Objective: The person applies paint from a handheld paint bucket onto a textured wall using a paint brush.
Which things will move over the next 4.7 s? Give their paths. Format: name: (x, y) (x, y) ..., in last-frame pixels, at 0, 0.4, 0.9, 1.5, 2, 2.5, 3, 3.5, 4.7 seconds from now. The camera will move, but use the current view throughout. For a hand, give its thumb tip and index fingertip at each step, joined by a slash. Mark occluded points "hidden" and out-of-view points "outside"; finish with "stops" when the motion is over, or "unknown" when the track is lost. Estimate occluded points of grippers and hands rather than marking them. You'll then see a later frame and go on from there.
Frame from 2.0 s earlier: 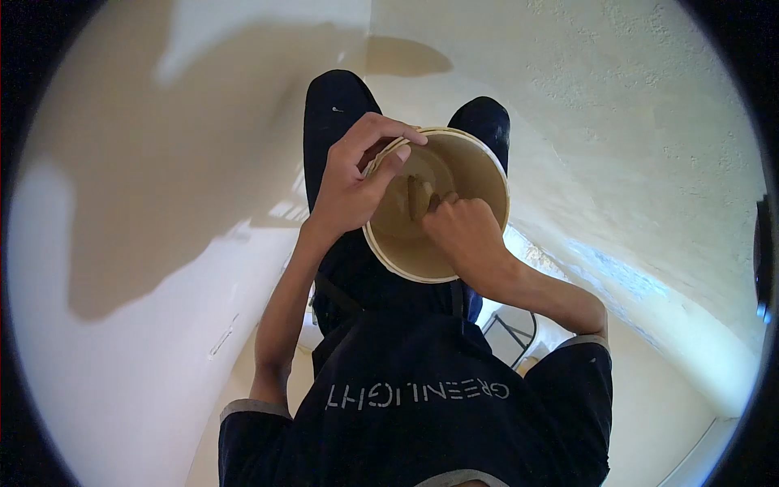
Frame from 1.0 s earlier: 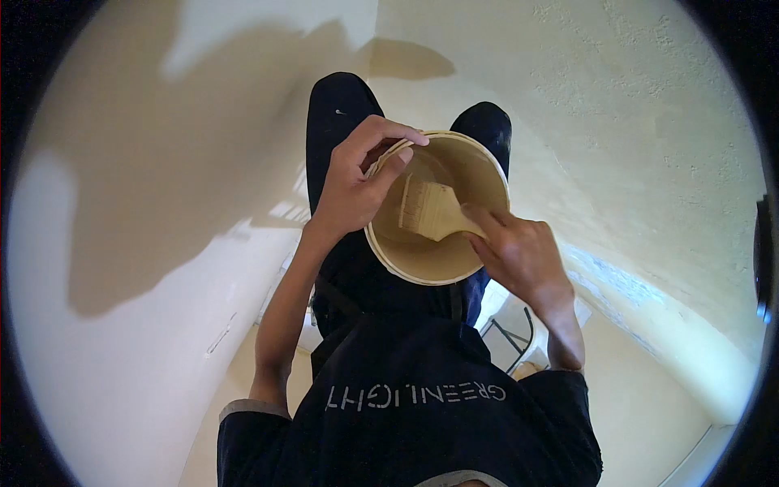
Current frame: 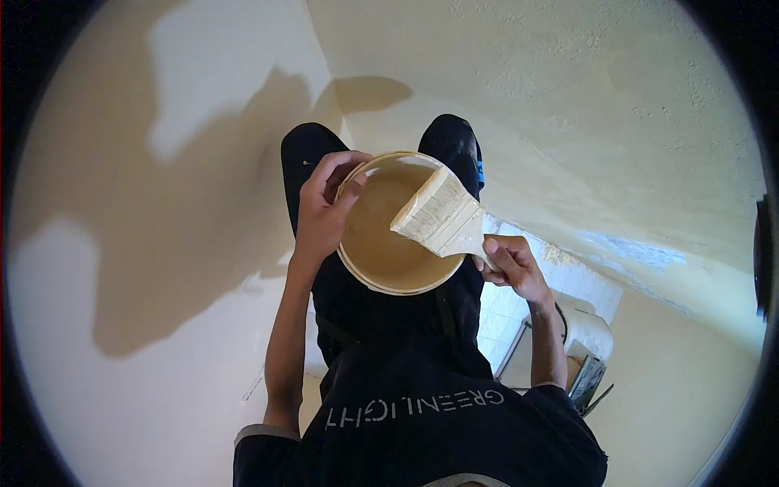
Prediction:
white plastic paint bucket: (403, 223) (401, 222) (404, 225) (405, 221) (414, 245) (414, 242) (415, 235) (403, 226) (400, 219)
wide flat paint brush: (452, 226) (441, 223) (447, 227) (452, 216) (374, 115) (355, 139) (356, 124) hidden outside
left hand: (365, 177)/(367, 160) (354, 164)/(367, 159) (370, 180)/(370, 162) (376, 180)/(379, 154) (415, 181)/(414, 145) (389, 170)/(418, 183) (378, 160)/(404, 167) outside outside
right hand: (490, 242)/(483, 271) (482, 250)/(490, 233) (478, 251)/(486, 234) (495, 238)/(480, 269) (426, 141)/(406, 188) (450, 194)/(441, 193) (462, 177)/(440, 165) (455, 169)/(434, 158) (449, 166)/(431, 159)

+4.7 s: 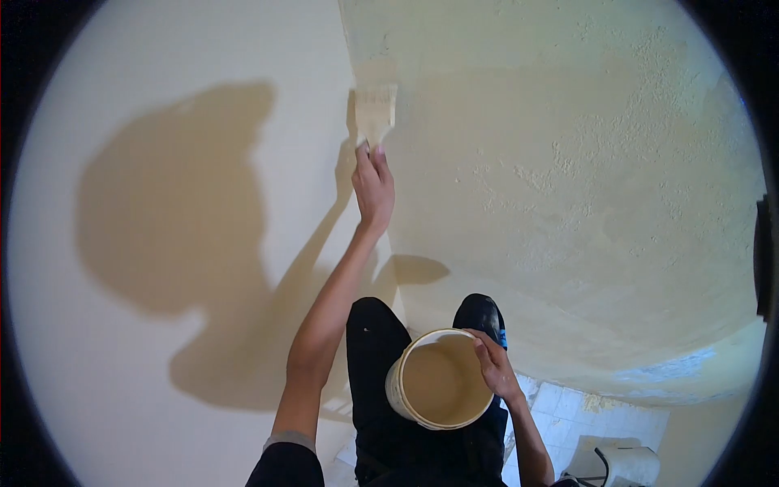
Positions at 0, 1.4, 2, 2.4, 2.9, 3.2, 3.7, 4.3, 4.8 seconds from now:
wide flat paint brush: (374, 122) (363, 103) (367, 124) (384, 174) (373, 139) (388, 209) (391, 55) (387, 98) (387, 153)
left hand: (381, 151)/(373, 147) (367, 127)/(360, 121) (373, 148)/(370, 148) (383, 195)/(382, 199) (375, 166)/(374, 165) (389, 226)/(388, 222) (391, 90)/(390, 85) (389, 128)/(385, 119) (392, 180)/(389, 171)

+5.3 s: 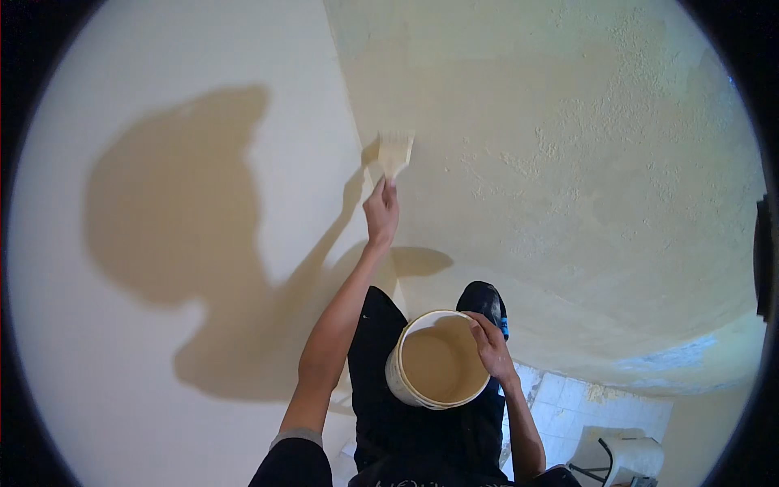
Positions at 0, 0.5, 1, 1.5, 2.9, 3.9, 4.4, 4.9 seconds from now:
wide flat paint brush: (393, 161) (392, 80) (398, 149) (389, 106) (423, 98) (419, 222) (388, 65) (385, 160)
left hand: (391, 182)/(388, 182) (389, 109)/(379, 91) (397, 169)/(384, 156) (389, 129)/(380, 126) (424, 124)/(412, 125) (416, 233)/(405, 234) (389, 89)/(379, 94) (386, 181)/(380, 182)

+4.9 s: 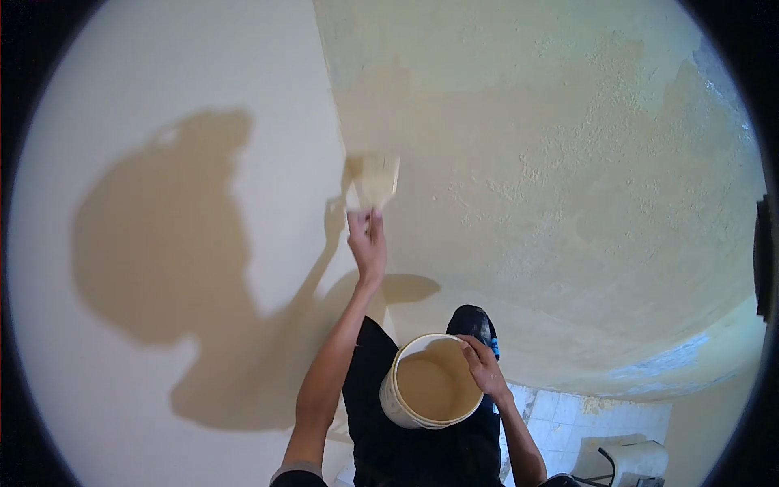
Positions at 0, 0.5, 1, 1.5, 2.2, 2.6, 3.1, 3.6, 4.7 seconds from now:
wide flat paint brush: (376, 190) (355, 106) (333, 65) (373, 274) (422, 387) (430, 387) (432, 386) (432, 386) (425, 386)
left hand: (378, 211)/(371, 211) (357, 126)/(349, 131) (340, 81)/(329, 87) (360, 301)/(351, 286) (398, 398)/(405, 388) (413, 389)/(416, 389) (413, 390)/(417, 388) (418, 390)/(415, 390) (407, 396)/(405, 381)
right hand: (466, 344)/(458, 338) (466, 342)/(457, 337) (463, 340)/(456, 335) (463, 354)/(457, 335) (471, 376)/(464, 352) stops

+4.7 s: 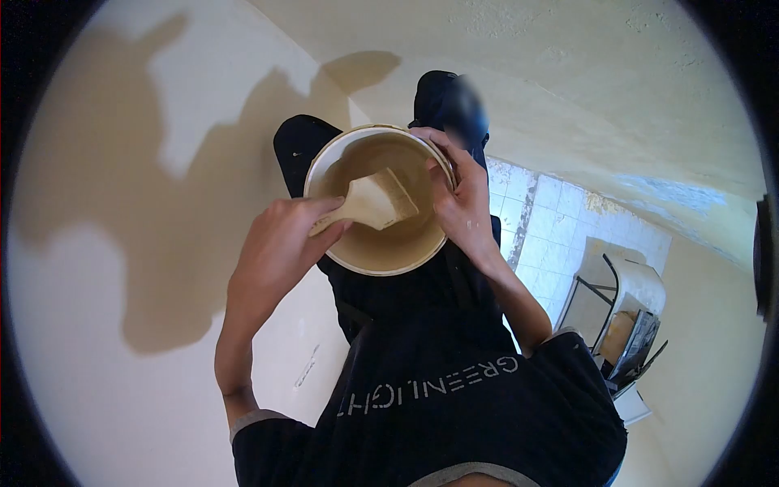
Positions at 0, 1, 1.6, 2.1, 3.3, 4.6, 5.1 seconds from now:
wide flat paint brush: (368, 205) (347, 214) (349, 226) (336, 218) (312, 188) (310, 190) (329, 213)
left hand: (342, 227)/(337, 203) (307, 239)/(340, 264) (322, 266)/(318, 272) (311, 262)/(311, 265) (269, 220)/(308, 253) (268, 219)/(298, 254) (297, 237)/(301, 271)

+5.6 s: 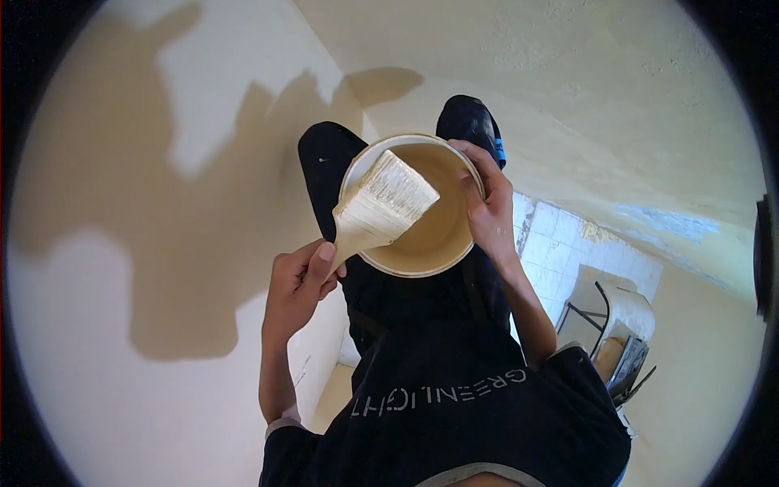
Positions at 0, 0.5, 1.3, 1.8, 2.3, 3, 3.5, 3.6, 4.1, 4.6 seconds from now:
wide flat paint brush: (371, 215) (226, 49) hidden hidden hidden hidden hidden hidden hidden outside
left hand: (325, 242)/(335, 273) (248, 87)/(258, 84) unknown

